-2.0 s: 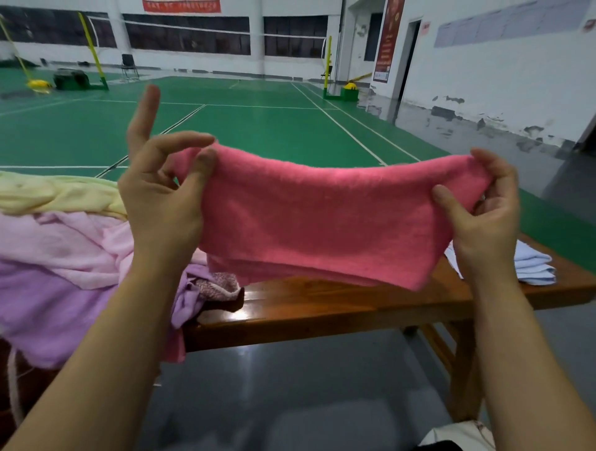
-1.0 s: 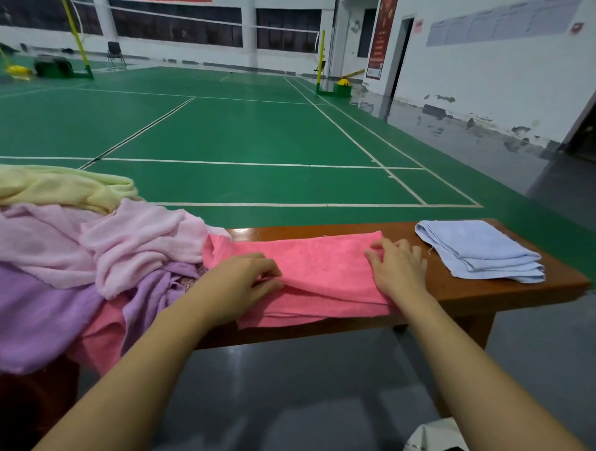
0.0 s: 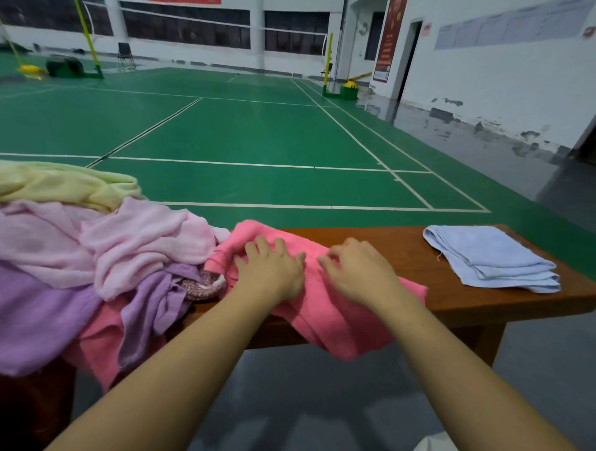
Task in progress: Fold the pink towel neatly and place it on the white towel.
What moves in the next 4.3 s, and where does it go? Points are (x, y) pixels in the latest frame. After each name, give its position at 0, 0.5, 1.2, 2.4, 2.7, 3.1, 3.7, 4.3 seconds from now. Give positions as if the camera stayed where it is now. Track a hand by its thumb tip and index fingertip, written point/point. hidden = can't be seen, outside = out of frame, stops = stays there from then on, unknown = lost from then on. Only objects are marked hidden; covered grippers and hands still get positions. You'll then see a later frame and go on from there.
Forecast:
bright pink towel: (317, 290) (311, 283) (306, 293) (294, 302) (289, 310) (296, 296) (303, 285) (373, 266)
left hand: (301, 251)/(273, 242) (310, 264)/(299, 239) (287, 260)/(268, 267) (276, 256)/(259, 215) (294, 261)/(282, 254) (305, 288)/(293, 282) (274, 257)/(239, 255) (331, 244)/(313, 233)
right hand: (321, 254)/(325, 255) (316, 268)/(317, 251) (334, 259)/(343, 262) (325, 266)/(343, 228) (309, 269)/(301, 260) (306, 268)/(308, 253) (336, 253)/(351, 257) (373, 252)/(373, 237)

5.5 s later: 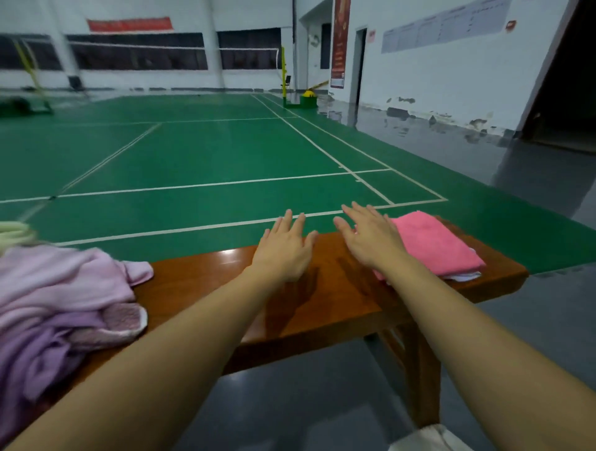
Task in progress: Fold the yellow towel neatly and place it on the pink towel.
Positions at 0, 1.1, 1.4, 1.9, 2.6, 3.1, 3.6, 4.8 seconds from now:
yellow towel: (14, 238) (53, 240) (107, 230) (204, 260) (202, 263) (217, 266) (211, 249) (255, 265)
left hand: (314, 231)/(301, 212) outside outside/(1, 198) (116, 266)/(95, 271) (129, 231)/(137, 237) (72, 248)/(34, 272) (36, 205)/(38, 226) (120, 299)/(68, 314)
right hand: (336, 219)/(343, 205) outside (33, 200)/(47, 223) (207, 219)/(211, 244) (135, 220)/(139, 236) (197, 252)/(231, 259) (260, 200)/(274, 224) (328, 294)/(366, 284)

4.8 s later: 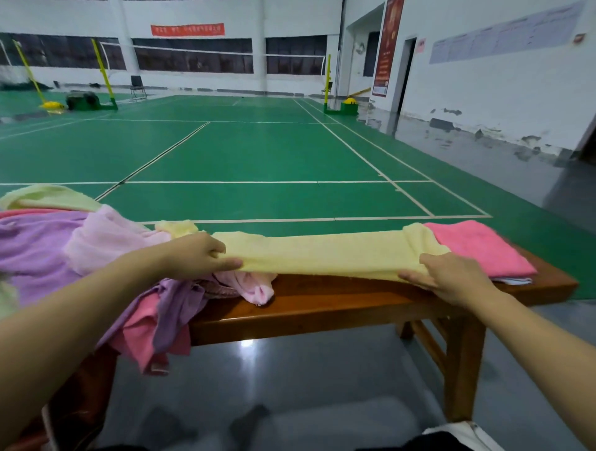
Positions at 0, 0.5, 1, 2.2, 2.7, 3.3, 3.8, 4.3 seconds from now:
yellow towel: (321, 254) (314, 258) (309, 234) (297, 217) (291, 263) (261, 272) (256, 273) (247, 273)
left hand: (249, 260)/(210, 267) (211, 262)/(172, 262) (198, 223)/(157, 230) (175, 179)/(117, 197) (198, 262)/(136, 273) (428, 239)/(427, 262) (408, 259)/(407, 271) (398, 260)/(399, 273)
right hand: (404, 276)/(431, 275) (421, 270)/(443, 281) (447, 217)/(459, 235) (440, 190)/(445, 212) (449, 228)/(451, 261) (449, 236)/(444, 238) (426, 217)/(411, 230) (391, 243)/(393, 247)

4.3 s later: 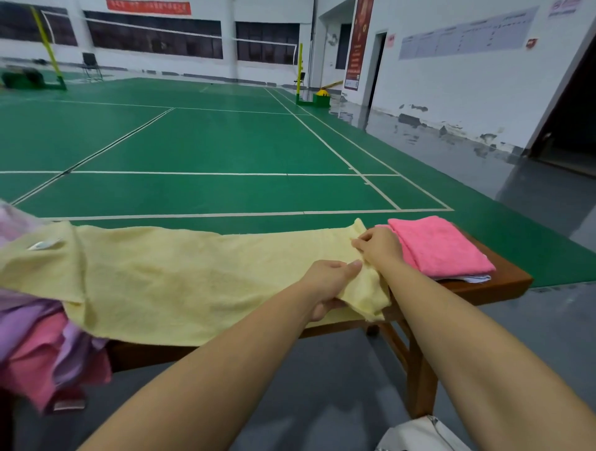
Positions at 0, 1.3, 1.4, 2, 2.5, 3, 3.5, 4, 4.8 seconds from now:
yellow towel: (196, 277) (156, 291) (163, 288) (171, 288) (167, 275) (179, 236) (229, 186) (279, 243) (285, 279)
left hand: (359, 262)/(361, 275) (77, 195)/(42, 210) (86, 216)/(55, 225) (105, 209)/(74, 220) (72, 225)/(42, 220) (69, 146)/(67, 140) (103, 98)/(120, 97) (194, 184)/(197, 168) (286, 270)/(275, 245)
right hand: (354, 241)/(357, 245) (192, 204)/(199, 226) (225, 223)/(236, 237) (254, 229)/(270, 235) (260, 213)/(257, 214) (280, 184)/(278, 182) (345, 134)/(346, 130) (347, 206)/(363, 177) (339, 251)/(337, 249)

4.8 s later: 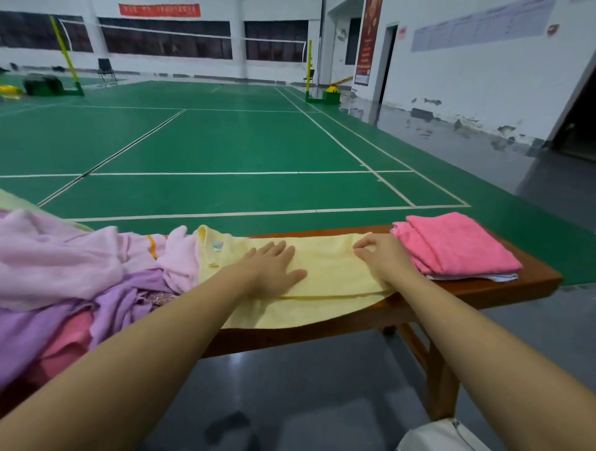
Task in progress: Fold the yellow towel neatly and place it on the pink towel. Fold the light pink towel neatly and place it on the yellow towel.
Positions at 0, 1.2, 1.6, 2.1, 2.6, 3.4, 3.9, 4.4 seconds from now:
yellow towel: (303, 277) (287, 282) (284, 281) (289, 280) (346, 264) (448, 241) (447, 250) (447, 250)
light pink towel with stripes: (177, 259) (177, 259) (177, 259) (177, 259) (177, 259) (177, 259) (177, 259) (210, 267)
left hand: (304, 269)/(292, 244) (276, 249)/(275, 236) (286, 271)/(284, 247) (272, 259)/(261, 261) (322, 240)/(311, 229) (422, 237)/(409, 221) (273, 213)/(261, 199) (186, 261)/(183, 254)
right hand: (357, 249)/(355, 247) (307, 235)/(306, 234) (305, 259)/(314, 248) (321, 262)/(326, 250) (363, 247)/(369, 226) (447, 229)/(455, 220) (292, 223)/(300, 231) (229, 245)/(235, 263)

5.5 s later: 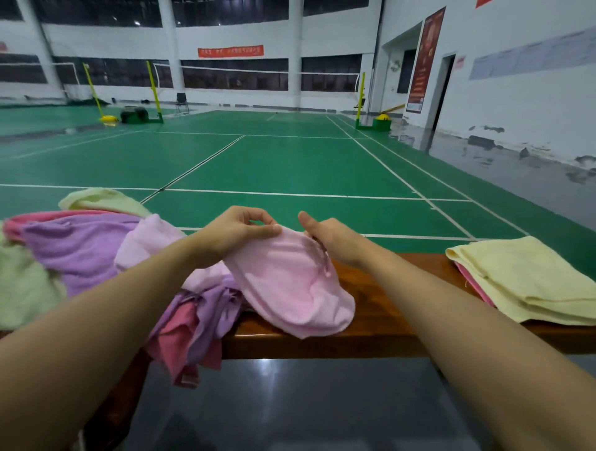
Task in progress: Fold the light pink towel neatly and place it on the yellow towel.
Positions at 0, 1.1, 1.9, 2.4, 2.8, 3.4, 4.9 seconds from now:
light pink towel with stripes: (289, 281) (331, 251) (341, 231) (320, 191) (328, 269) (326, 297) (274, 302)
left hand: (282, 229)/(278, 234) (248, 200)/(208, 211) (244, 144)/(222, 167) (227, 128)/(199, 151) (227, 246)/(217, 250) (216, 310)/(220, 302) (449, 258)/(439, 270)
right hand: (294, 214)/(322, 248) (404, 219)/(436, 229) (427, 173)/(457, 195) (427, 157)/(460, 177) (414, 293)/(449, 309) (443, 294)/(472, 311) (435, 230)/(438, 226)

